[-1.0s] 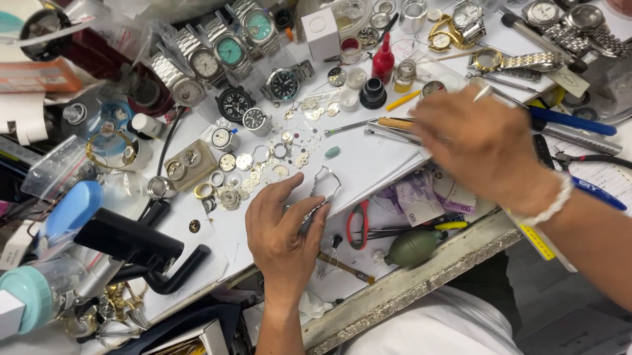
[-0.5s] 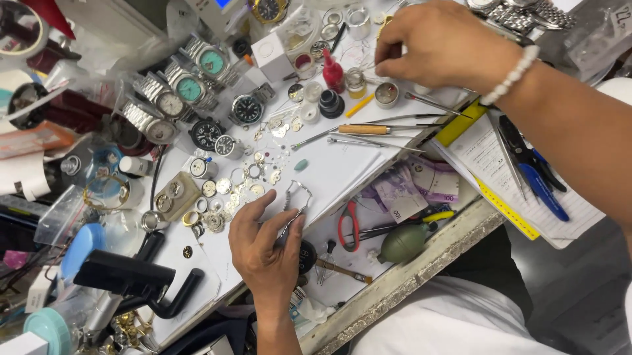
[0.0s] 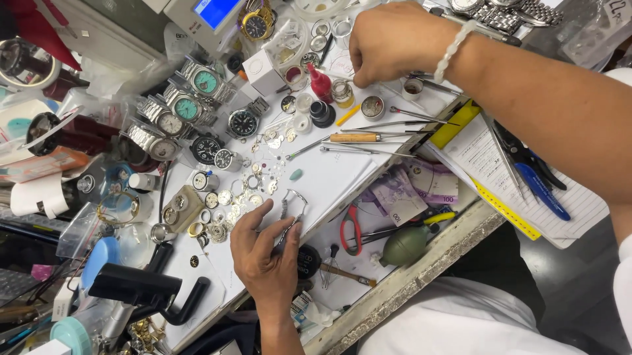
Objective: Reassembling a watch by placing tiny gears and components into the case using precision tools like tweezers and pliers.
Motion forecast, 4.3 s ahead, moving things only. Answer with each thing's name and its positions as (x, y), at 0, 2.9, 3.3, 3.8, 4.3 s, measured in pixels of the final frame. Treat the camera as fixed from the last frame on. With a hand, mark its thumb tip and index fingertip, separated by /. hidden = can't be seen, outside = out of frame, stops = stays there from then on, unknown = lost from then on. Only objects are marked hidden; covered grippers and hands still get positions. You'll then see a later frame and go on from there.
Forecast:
silver metal watch bracelet: (290, 212) hidden (210, 264) (241, 233) (237, 227)
thin steel precision screwdriver: hidden hidden (269, 336) (264, 210) (263, 219)
left hand: (297, 222)/(290, 219) outside outside (263, 230)/(250, 234) (265, 229)/(255, 235)
right hand: (359, 84)/(366, 78) (364, 257)/(357, 250) (290, 345)/(278, 329) (269, 208)/(251, 187) (269, 217)/(251, 202)

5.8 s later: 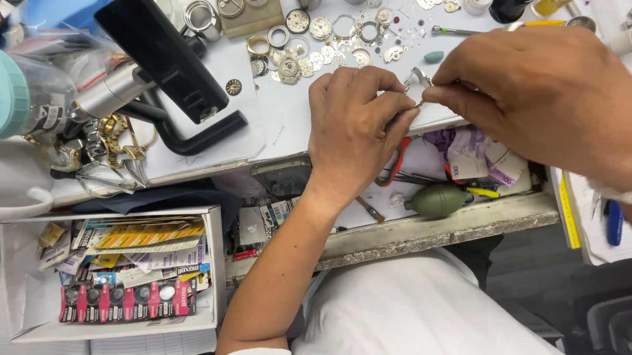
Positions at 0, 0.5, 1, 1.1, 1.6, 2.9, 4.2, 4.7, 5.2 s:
silver metal watch bracelet: (417, 83) (414, 82) (410, 82) (412, 82) (413, 85) (406, 87) (405, 94) (410, 92) (412, 90)
thin steel precision screwdriver: (421, 104) hidden hidden hidden hidden hidden (430, 111) (433, 110) (426, 109)
left hand: (416, 106)/(404, 109) (417, 103)/(403, 109) (416, 103)/(402, 110) (417, 103)/(402, 111) (419, 104)/(398, 115) stops
right hand: (430, 97)/(455, 86) (430, 99)/(491, 105) (492, 93)/(473, 105) (455, 94)/(476, 101) (428, 105)/(492, 105) (431, 112)/(476, 102) (445, 110)/(480, 104) (478, 96)/(478, 110) (436, 104)/(488, 98)

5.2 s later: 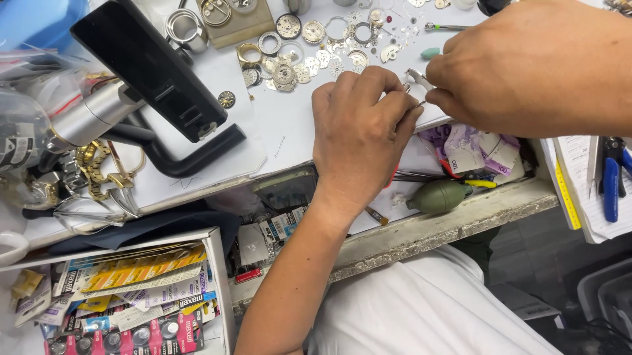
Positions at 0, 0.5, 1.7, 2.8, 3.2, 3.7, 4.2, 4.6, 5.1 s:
silver metal watch bracelet: (414, 83) (413, 80) (410, 83) (413, 88) (414, 89) (424, 83) (417, 92) (406, 112) (406, 113)
left hand: (414, 102)/(398, 113) (414, 102)/(399, 112) (411, 98)/(397, 114) (425, 102)/(414, 108) (424, 103)/(411, 110) (427, 100)/(413, 108) stops
right hand: (433, 96)/(483, 86) (435, 96)/(474, 95) (443, 93)/(476, 96) (444, 90)/(460, 99) (432, 92)/(460, 91) (418, 85)/(459, 75) (444, 81)/(459, 89) (428, 90)/(444, 81) (445, 91)/(437, 67)

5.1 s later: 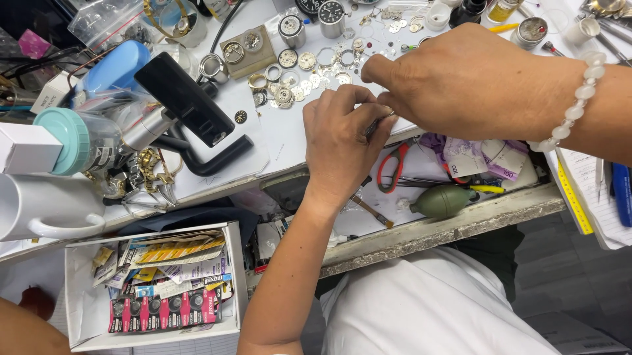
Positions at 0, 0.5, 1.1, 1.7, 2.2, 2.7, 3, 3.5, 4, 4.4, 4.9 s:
silver metal watch bracelet: (375, 122) (380, 116) (389, 103) (385, 104) (382, 102) (382, 101) (382, 102) (380, 104) (382, 100) (376, 101) (376, 100)
thin steel precision screwdriver: hidden hidden hidden (420, 96) (407, 104) (409, 105) (407, 107) hidden hidden hidden hidden
left hand: (392, 114)/(382, 117) (392, 113)/(382, 116) (394, 115)/(384, 116) (391, 119)/(384, 117) (388, 120)/(383, 117) (388, 120)/(383, 118) (388, 122)/(384, 119) (389, 117)/(382, 121) (386, 118)/(375, 122) stops
right hand: (409, 102)/(399, 83) (393, 101)/(404, 87) (431, 86)/(435, 77) (419, 99)/(429, 62) (408, 104)/(412, 75) (412, 106)/(414, 78) (411, 106)/(410, 83) (407, 111)/(414, 108) (399, 112)/(449, 104) (428, 100)/(446, 113) (420, 107)/(419, 110)

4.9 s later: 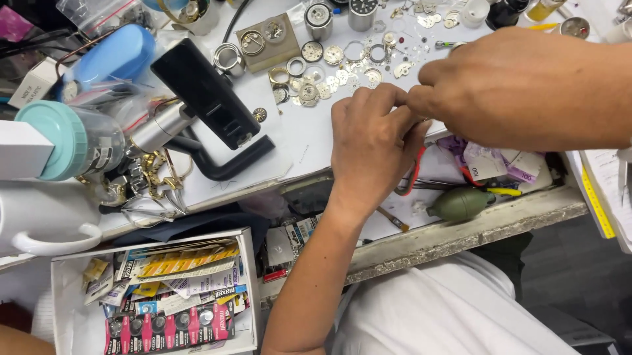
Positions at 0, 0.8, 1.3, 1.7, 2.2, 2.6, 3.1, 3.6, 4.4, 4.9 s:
silver metal watch bracelet: (418, 100) (419, 97) (420, 98) (423, 99) (418, 103) (421, 100) (425, 99) (422, 101) (419, 104) (412, 128)
right hand: (461, 108)/(460, 112) (437, 121)/(473, 110) (466, 112)/(476, 114) (474, 96)/(480, 113) (441, 112)/(465, 115) (432, 101)/(435, 99) (433, 100)/(468, 94) (461, 108)/(461, 114) (445, 110)/(460, 108) (439, 113)/(437, 106)

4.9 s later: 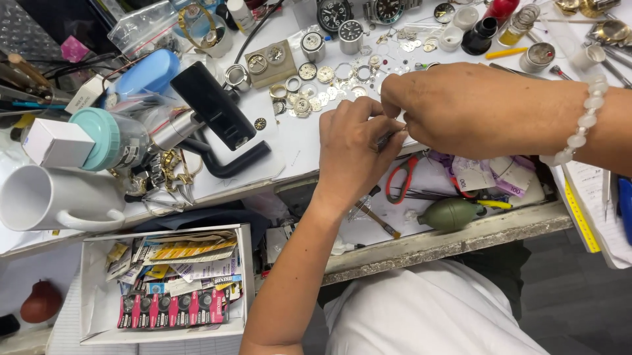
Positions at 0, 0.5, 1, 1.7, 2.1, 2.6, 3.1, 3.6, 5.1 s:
silver metal watch bracelet: (387, 136) (395, 117) (396, 117) (394, 118) (385, 138) (384, 139) (382, 142) (382, 140) (402, 115)
right hand: (409, 123)/(410, 117) (413, 122)/(457, 120) (415, 121)/(446, 115) (428, 121)/(446, 127) (429, 118)/(413, 122) (424, 115)/(412, 123) (436, 114)/(443, 128) (418, 112)/(424, 122) (458, 104)/(453, 97)

